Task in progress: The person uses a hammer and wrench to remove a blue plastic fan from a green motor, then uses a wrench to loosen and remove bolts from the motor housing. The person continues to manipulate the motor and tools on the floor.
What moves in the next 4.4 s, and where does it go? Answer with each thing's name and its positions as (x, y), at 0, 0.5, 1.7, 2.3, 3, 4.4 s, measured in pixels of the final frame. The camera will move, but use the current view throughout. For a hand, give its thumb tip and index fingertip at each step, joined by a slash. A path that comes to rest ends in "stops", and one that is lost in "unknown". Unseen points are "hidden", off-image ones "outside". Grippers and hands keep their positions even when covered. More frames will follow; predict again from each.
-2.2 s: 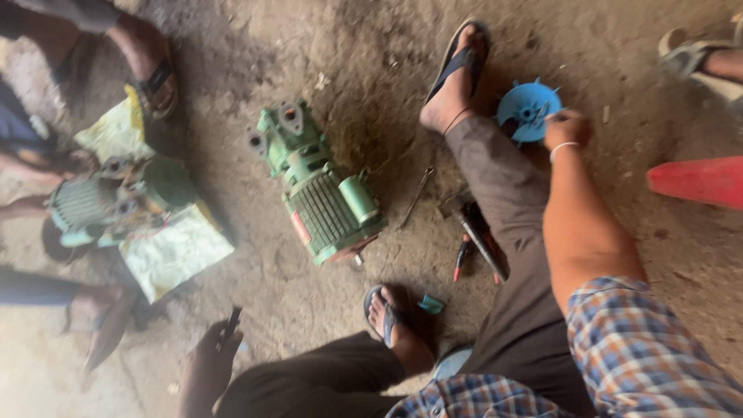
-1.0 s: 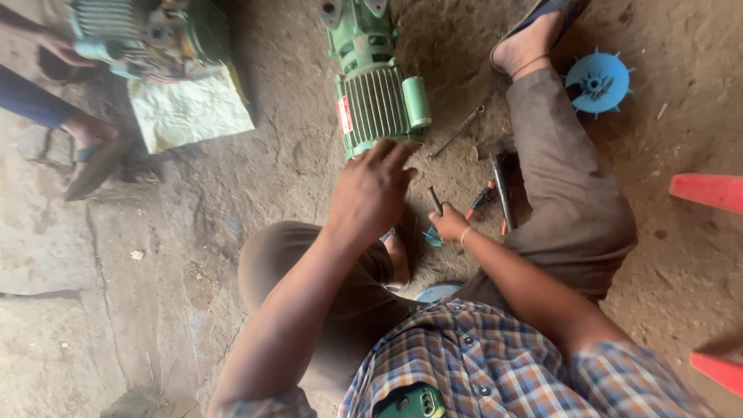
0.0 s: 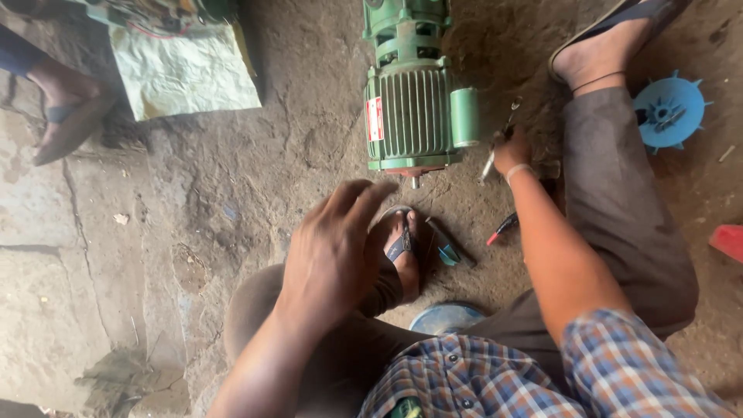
steel ring wrench: (500, 142) (472, 175) (488, 168) (426, 188) (429, 178) (403, 175)
left hand: (393, 221)/(389, 185) (433, 183)/(443, 150) (451, 163)/(454, 142) (384, 166)/(374, 153) (387, 163)/(376, 151) (379, 168)/(372, 151)
right hand: (489, 126)/(500, 122) (473, 172)/(473, 166) (495, 176)/(508, 175) (447, 193)/(444, 181) (443, 184)/(455, 171) (406, 181)/(417, 189)

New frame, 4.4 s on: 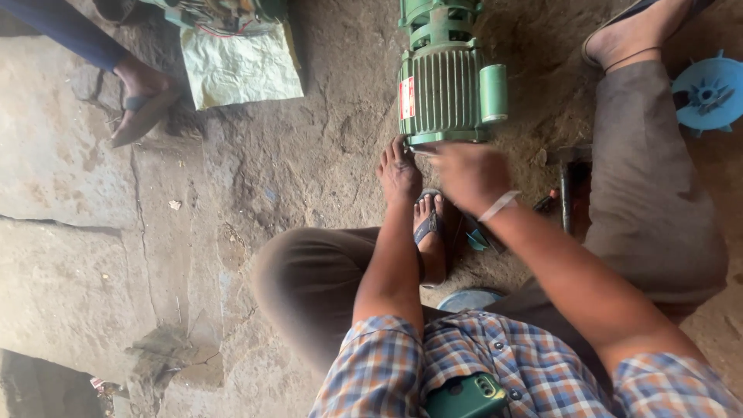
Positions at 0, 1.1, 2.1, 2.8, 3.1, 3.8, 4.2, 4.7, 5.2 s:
steel ring wrench: (432, 153) (467, 177) (469, 160) (472, 160) (473, 167) (466, 161) stops
left hand: (409, 152)/(404, 136) (421, 166)/(432, 162) (428, 157)/(427, 156) (428, 159)/(426, 157) (426, 157)/(426, 156) (424, 159)/(420, 155) (426, 158)/(425, 156) (427, 158)/(432, 157) (418, 147)/(424, 145)
right hand: (435, 157)/(446, 165) (489, 159)/(481, 162) (477, 159)/(483, 154) (474, 154)/(477, 148) (476, 163)/(483, 162) (476, 155)/(480, 149) stops

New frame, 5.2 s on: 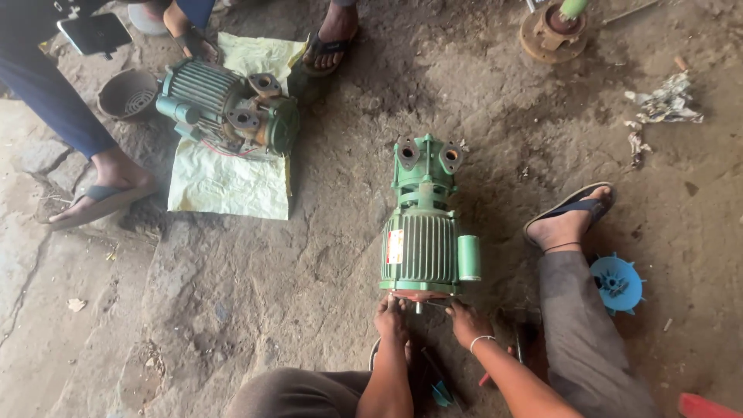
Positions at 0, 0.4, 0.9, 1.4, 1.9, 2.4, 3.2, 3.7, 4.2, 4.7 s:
steel ring wrench: (432, 303) (428, 303) (467, 324) (474, 312) (472, 310) (469, 314) (468, 309) (474, 311) (465, 313) (429, 316)
left hand: (388, 286)/(392, 284) (391, 281)/(394, 281) (433, 304)/(434, 300) (436, 298)/(433, 293) (433, 299)/(431, 298) (432, 299)/(428, 293) (436, 295)/(433, 293) (439, 297)/(434, 289) (436, 298)/(433, 290) (445, 307)/(440, 307)
right hand: (442, 301)/(446, 299) (439, 302)/(445, 302) (477, 324)/(484, 325) (489, 308)/(493, 308) (486, 302)/(491, 302) (485, 311)/(489, 310) (482, 308)/(488, 310) (526, 283)/(523, 312) (503, 290)/(503, 310) (434, 329)/(427, 332)

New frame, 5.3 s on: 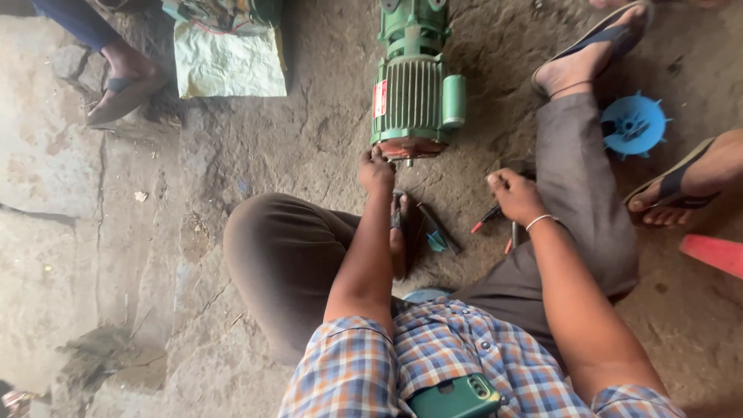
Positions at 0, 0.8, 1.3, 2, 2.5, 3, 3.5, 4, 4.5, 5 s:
steel ring wrench: (411, 171) (399, 172) hidden hidden (379, 164) (379, 166) (375, 165) (380, 162) (369, 171) (366, 168)
left hand: (381, 140)/(382, 143) (410, 188)/(408, 184) (365, 162)/(367, 166) (380, 174)/(377, 176) (374, 171)/(372, 177) (372, 176)/(366, 184) (373, 178)/(368, 181) (372, 169)/(374, 174) (361, 184)/(372, 174) (354, 173)/(368, 170)
right hand: (481, 170)/(486, 170) (462, 194)/(464, 194) (451, 182)/(458, 182) (379, 155)/(374, 127) (376, 159)/(375, 139) (377, 167)/(380, 144) (377, 170)/(380, 147) (382, 164)/(383, 150) (377, 171)/(382, 149) (377, 174)/(386, 152)

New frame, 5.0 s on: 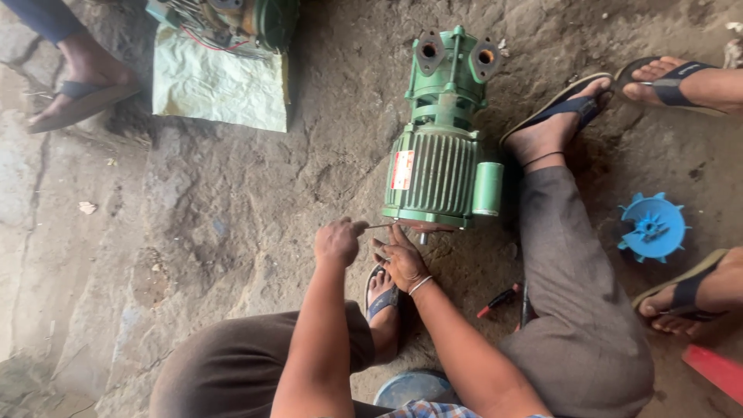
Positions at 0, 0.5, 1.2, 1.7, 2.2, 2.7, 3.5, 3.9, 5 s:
steel ring wrench: (367, 228) (365, 229) (339, 228) (403, 281) (361, 245) (384, 228) (379, 228) (377, 227) (365, 229)
left hand: (353, 231)/(368, 226) (352, 232)/(367, 225) (323, 232)/(316, 232) (378, 344)/(372, 317) (349, 249)/(348, 252) (372, 229)/(375, 232) (386, 239)/(380, 244) (372, 234)/(370, 236) (366, 226)/(370, 221)
right hand: (382, 242)/(391, 212) (380, 243)/(389, 212) (392, 262)/(383, 244) (401, 285)/(395, 263) (400, 275)/(391, 263) (390, 230)/(390, 214) (382, 214)/(373, 207) (382, 234)/(388, 206) (376, 263)/(375, 255)

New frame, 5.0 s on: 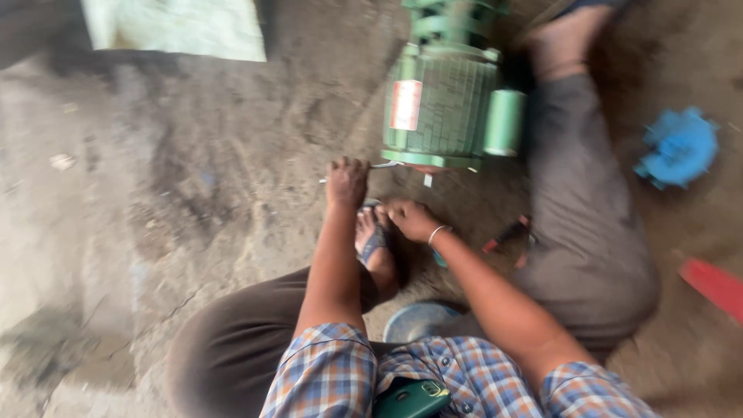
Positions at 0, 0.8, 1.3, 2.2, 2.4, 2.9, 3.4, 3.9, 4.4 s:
steel ring wrench: (366, 170) (401, 202) (459, 172) (429, 191) (505, 232) (521, 235) (622, 251) (620, 236) (604, 231)
red-handled pliers: (509, 235) (479, 249) (462, 256) outside outside outside hidden hidden hidden
left hand: (366, 166)/(370, 159) (375, 216)/(379, 204) (424, 172)/(421, 169) (413, 198)/(442, 175) (450, 164)/(440, 151) (396, 138)/(407, 137) (401, 142)/(409, 139) (392, 137)/(407, 132) (385, 139)/(400, 139)
right hand: (380, 205)/(378, 196) (475, 213)/(476, 213) (469, 252)/(458, 240) (449, 239)/(420, 217) (516, 217)/(493, 206) (535, 208)/(507, 206) (619, 253)/(640, 242) (616, 246)/(625, 240) (596, 244)/(616, 233)

